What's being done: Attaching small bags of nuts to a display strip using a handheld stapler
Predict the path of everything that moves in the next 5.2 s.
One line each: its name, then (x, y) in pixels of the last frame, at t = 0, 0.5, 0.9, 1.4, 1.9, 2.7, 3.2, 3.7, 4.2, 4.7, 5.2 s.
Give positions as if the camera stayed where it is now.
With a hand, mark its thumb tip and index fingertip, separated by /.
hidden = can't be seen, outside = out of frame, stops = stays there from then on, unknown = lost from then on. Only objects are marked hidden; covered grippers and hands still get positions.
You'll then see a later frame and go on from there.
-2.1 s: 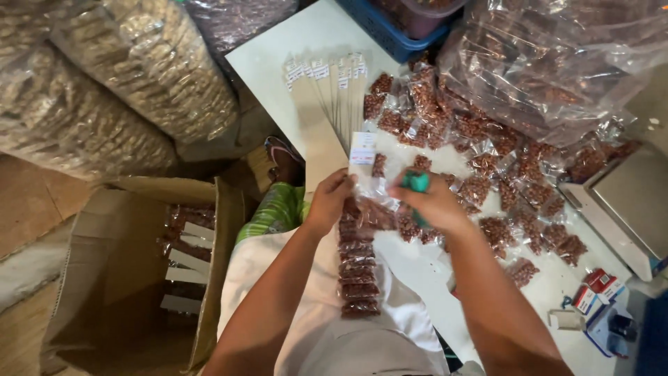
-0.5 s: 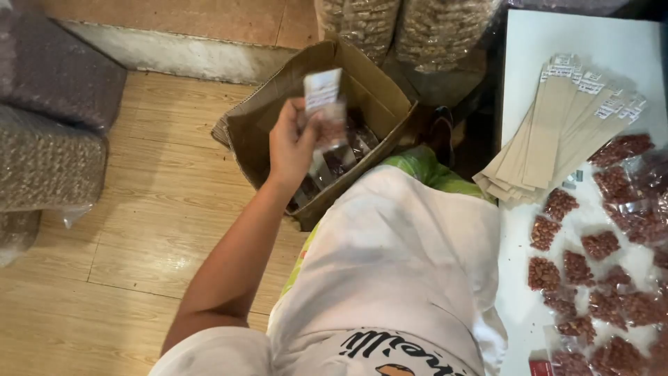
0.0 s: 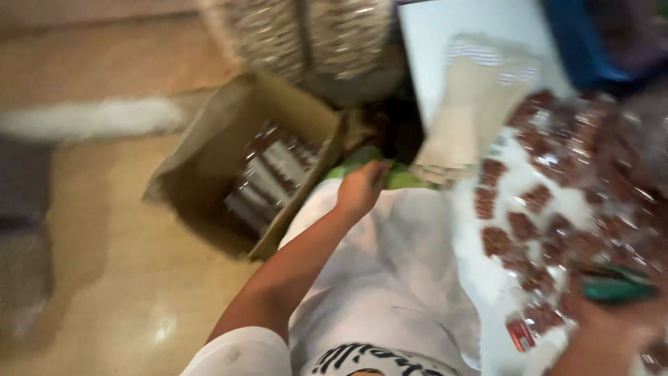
green handheld stapler: (616, 286) (550, 250) (520, 191) (551, 229) (544, 220) (533, 204) (585, 255) (551, 215) (586, 212) (531, 202) (585, 243)
labeled cardboard display strip: hidden (462, 108) (454, 108) (482, 107) (512, 153) (580, 126) (509, 148) (559, 133) (572, 127) (653, 157) (486, 142)
small bag of nuts: (485, 203) (485, 203) (485, 203) (499, 208) (478, 234) (467, 227) (460, 224) (473, 232) (462, 229) (453, 227) (444, 224)
left hand: (384, 176)/(387, 168) (460, 148)/(439, 145) (437, 144)/(427, 140) (459, 185)/(457, 180) (489, 207)/(491, 204) (506, 212)/(511, 194) (475, 193)/(483, 185) (494, 186)/(499, 200) (498, 201)/(510, 183) (499, 213)/(515, 193) (463, 190)/(461, 192)
right hand: (633, 251)/(625, 253) (537, 231)/(543, 233) (498, 200)/(528, 202) (523, 237)/(528, 220) (505, 216)/(518, 214) (573, 183)/(549, 186) (567, 252)/(586, 258) (516, 215)/(524, 210) (589, 188)/(576, 197) (575, 177)/(544, 183) (556, 246)/(564, 244)

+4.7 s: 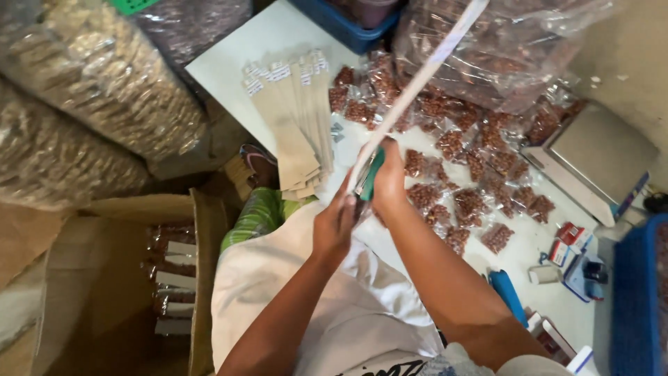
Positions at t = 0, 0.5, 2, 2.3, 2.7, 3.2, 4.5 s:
green handheld stapler: (371, 172) (435, 170) (476, 168) (455, 159) (379, 179) (388, 160) (377, 188)
labeled cardboard display strip: (407, 96) (312, 146) (325, 187) (311, 159) (336, 153) (335, 137) (335, 178)
small bag of nuts: (340, 226) (335, 227) (337, 263) (331, 253) (341, 242) hidden (349, 265)
left hand: (347, 203)/(348, 178) (322, 194)/(325, 196) (339, 211)/(331, 211) (323, 207)/(321, 203) (327, 194)/(341, 193) (338, 199)/(337, 182) (326, 202)/(332, 196)
right hand: (381, 136)/(370, 151) (420, 186)/(425, 179) (451, 168)/(462, 173) (438, 173)/(446, 167) (356, 194)/(361, 186) (374, 144)/(374, 153) (361, 207)/(361, 196)

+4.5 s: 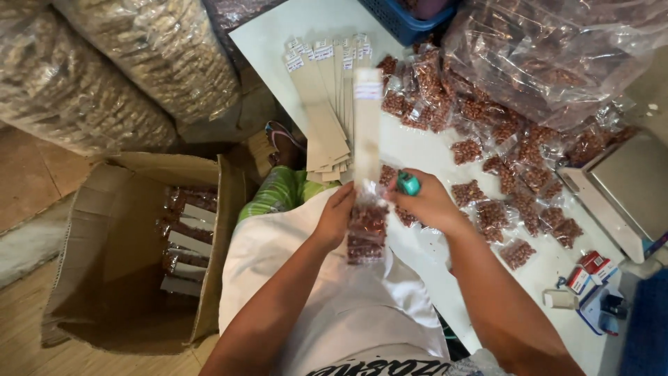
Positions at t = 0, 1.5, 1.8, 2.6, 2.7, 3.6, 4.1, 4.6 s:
green handheld stapler: (408, 184) (445, 194) (432, 203) (412, 176) (429, 167) (433, 178) (411, 182) (396, 182)
labeled cardboard display strip: (366, 167) (363, 183) (361, 188) (378, 173) (379, 173) (362, 202) (347, 202) (360, 192)
small bag of nuts: (365, 256) (360, 275) (359, 274) (366, 264) (366, 264) (363, 297) (359, 287) (360, 284)
small bag of nuts: (387, 175) (387, 175) (387, 175) (387, 175) (387, 175) (387, 175) (392, 179) (377, 224)
small bag of nuts: (405, 215) (405, 215) (405, 215) (379, 208) (380, 210) (366, 217) (355, 214) hidden
left hand: (353, 189)/(359, 184) (362, 198)/(354, 195) (352, 190)/(349, 190) (368, 195)/(372, 190) (370, 196)/(370, 182) (354, 200)/(357, 195) (350, 190)/(341, 189) (351, 191)/(354, 182)
right hand: (389, 200)/(390, 189) (425, 207)/(427, 202) (421, 215)/(429, 210) (392, 183)/(392, 176) (412, 160)/(410, 157) (410, 182)/(426, 189) (399, 194)/(416, 193) (378, 199)/(381, 193)

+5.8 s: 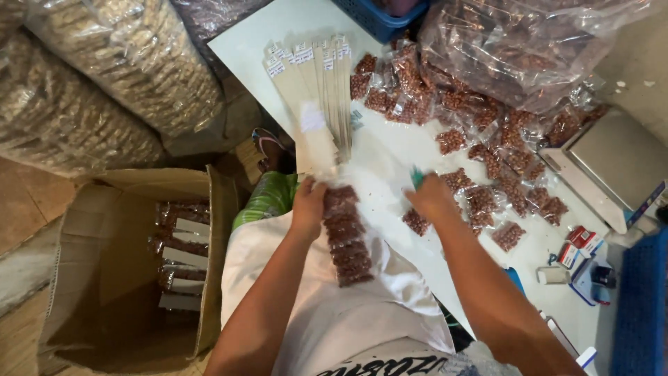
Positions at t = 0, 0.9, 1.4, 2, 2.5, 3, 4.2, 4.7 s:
green handheld stapler: (417, 180) (431, 201) (397, 185) (391, 160) (416, 205) (392, 162) (439, 144) (406, 153)
labeled cardboard display strip: (334, 193) (349, 194) (357, 188) (370, 196) (344, 200) (356, 194) (345, 200) (352, 192)
small bag of nuts: (339, 197) (351, 209) hidden hidden hidden hidden hidden hidden
small bag of nuts: (416, 220) (405, 209) (361, 196) (375, 200) (346, 197) hidden hidden hidden
small bag of nuts: hidden hidden hidden hidden (418, 185) (360, 190) (349, 184) hidden
small bag of nuts: (451, 141) (451, 141) (451, 141) (451, 141) (451, 141) (451, 141) hidden (367, 186)
left hand: (326, 186)/(318, 179) (352, 193)/(349, 181) (351, 182)/(357, 183) (366, 186)/(366, 169) (339, 175)/(336, 177) (348, 167)/(355, 171) (342, 169)/(337, 167) (352, 152)/(348, 150)
right hand: (405, 198)/(422, 185) (411, 212)/(415, 204) (379, 178)/(383, 185) (408, 127)/(390, 141) (413, 207)/(423, 197) (373, 173)/(375, 168) (428, 156)/(446, 149) (383, 166)/(385, 156)

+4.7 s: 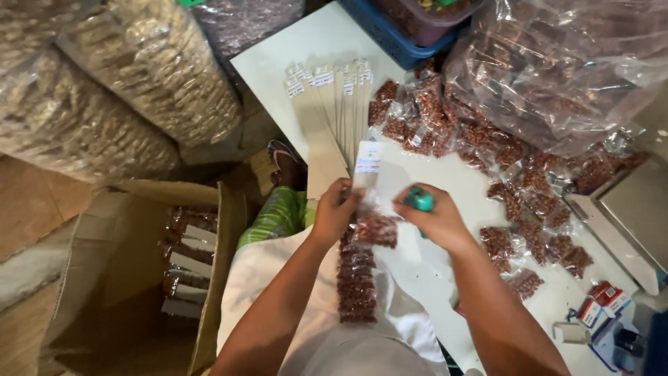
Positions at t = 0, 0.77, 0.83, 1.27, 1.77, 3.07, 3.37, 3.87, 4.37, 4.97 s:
green handheld stapler: (420, 200) (390, 177) (388, 178) (483, 195) (499, 225) (457, 226) (466, 214) (432, 252) (425, 226) (415, 211)
labeled cardboard display strip: (360, 232) (360, 240) (358, 242) (265, 281) (164, 280) hidden hidden hidden hidden hidden
labeled cardboard display strip: hidden hidden hidden hidden hidden (319, 144) (307, 149) (356, 161) (379, 156) (371, 143)
small bag of nuts: (376, 230) (320, 264) (313, 268) (261, 300) hidden hidden hidden hidden hidden hidden
small bag of nuts: hidden hidden hidden hidden hidden hidden hidden (406, 269) (386, 255) (378, 247)
left hand: (364, 191)/(360, 188) (360, 205)/(366, 182) (364, 212)/(368, 186) (246, 270)/(251, 261) (193, 265)/(196, 260) (319, 183)/(320, 182) (322, 214)/(327, 206) (349, 229)/(349, 227) (383, 233)/(381, 220) (370, 225)/(369, 215)
right hand: (394, 211)/(397, 199) (410, 144)/(392, 159) (414, 145)/(394, 162) (485, 178)/(480, 173) (491, 219)/(498, 207) (453, 235)/(451, 203) (447, 228)/(457, 217) (423, 276)/(421, 261) (393, 235)/(404, 233) (392, 222)/(405, 217)

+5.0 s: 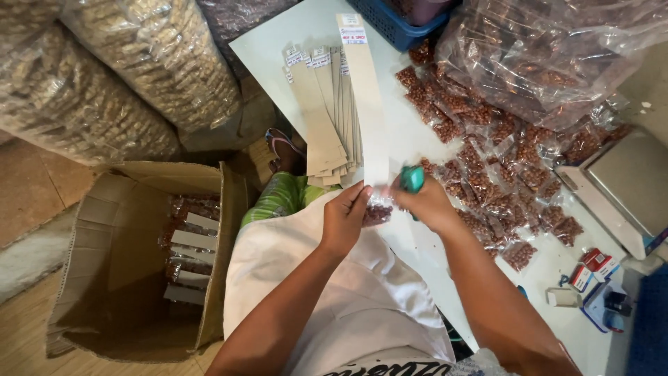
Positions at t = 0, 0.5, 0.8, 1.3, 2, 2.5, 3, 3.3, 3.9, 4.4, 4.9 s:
green handheld stapler: (411, 180) (397, 181) (459, 165) (430, 190) (410, 161) (449, 178) (407, 206) (408, 184) (403, 171) (528, 180) (486, 193)
labeled cardboard display strip: (368, 113) (417, 101) (364, 114) (365, 113) (384, 94) (373, 112) (368, 128) (384, 138) (425, 110) (361, 182) (351, 175)
small bag of nuts: (377, 213) (372, 218) (370, 220) (363, 210) (363, 218) (363, 225) (358, 222) (379, 229) (366, 246) (357, 258) (358, 256)
small bag of nuts: (427, 172) (427, 172) (427, 172) (403, 223) (385, 198) (366, 215) hidden hidden hidden hidden hidden
small bag of nuts: hidden hidden (412, 198) (412, 198) (412, 198) (412, 198) (382, 243) (383, 214) (386, 211) (362, 238) (360, 228)
left hand: (369, 191)/(368, 184) (380, 196)/(381, 181) (355, 190)/(357, 185) (364, 187)/(362, 180) (369, 190)/(373, 167) (355, 197)/(359, 196) (363, 194)/(364, 190) (379, 195)/(386, 188) (378, 196)/(385, 169) (370, 208)/(348, 206) (359, 205)/(350, 199)
right hand: (390, 190)/(402, 187) (412, 147)/(401, 160) (428, 168)/(446, 172) (414, 210)/(414, 196) (414, 119)/(407, 139) (421, 186)/(434, 187) (392, 224)/(389, 210) (382, 190)/(387, 183) (427, 136)/(411, 153) (498, 186)/(503, 195) (479, 204)/(485, 208)

